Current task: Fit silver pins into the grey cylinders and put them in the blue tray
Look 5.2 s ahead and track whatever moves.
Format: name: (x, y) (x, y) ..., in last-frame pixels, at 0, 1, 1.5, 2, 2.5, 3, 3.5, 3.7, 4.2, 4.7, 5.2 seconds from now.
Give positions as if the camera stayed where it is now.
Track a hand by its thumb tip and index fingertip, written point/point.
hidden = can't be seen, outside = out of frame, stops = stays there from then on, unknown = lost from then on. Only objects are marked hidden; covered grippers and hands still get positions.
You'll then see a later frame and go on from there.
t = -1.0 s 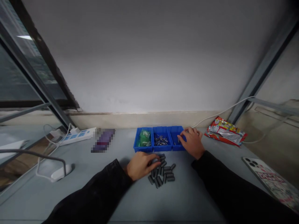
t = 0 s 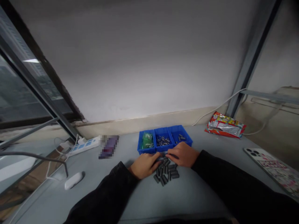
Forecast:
left hand: (161, 163)/(161, 158) (157, 168)/(156, 161) (159, 163)/(159, 156) (160, 161)/(159, 153) stops
right hand: (167, 156)/(172, 157) (167, 158)/(170, 159) (167, 157)/(168, 158) (167, 156)/(168, 157) (166, 159)/(167, 159) (164, 161)/(164, 158) (163, 159)/(162, 155) stops

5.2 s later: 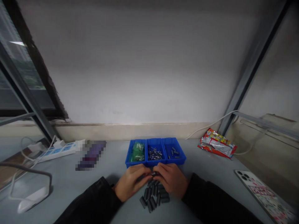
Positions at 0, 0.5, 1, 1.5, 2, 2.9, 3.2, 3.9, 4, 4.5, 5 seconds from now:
grey cylinder with silver pin: (154, 174) (164, 156) (174, 148) hidden hidden hidden hidden hidden hidden hidden hidden
left hand: (150, 179)/(152, 176) (149, 175)/(151, 172) (148, 184)/(153, 178) (149, 179)/(148, 177) (149, 179)/(146, 181) (149, 178)/(148, 178) (149, 178)/(149, 179) (149, 179)/(149, 180) (149, 180)/(148, 180) (149, 180)/(150, 179) (150, 181)/(151, 179)
right hand: (154, 177)/(154, 174) (164, 157)/(164, 157) (175, 146)/(173, 146) (154, 179)/(152, 176) (154, 178)/(154, 177) (152, 175)/(153, 175) (153, 178)/(151, 175) (154, 175)/(153, 176) stops

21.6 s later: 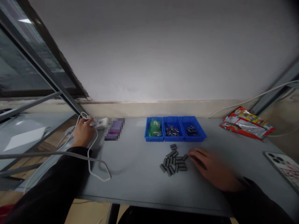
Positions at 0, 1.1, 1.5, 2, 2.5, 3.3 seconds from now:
grey cylinder with silver pin: hidden (191, 141) (172, 132) (174, 139) stops
white charging cable: (93, 174) (100, 167) stops
right hand: (193, 159)/(187, 157) (190, 142)/(189, 140) (177, 133)/(173, 133) (177, 139)/(174, 139) stops

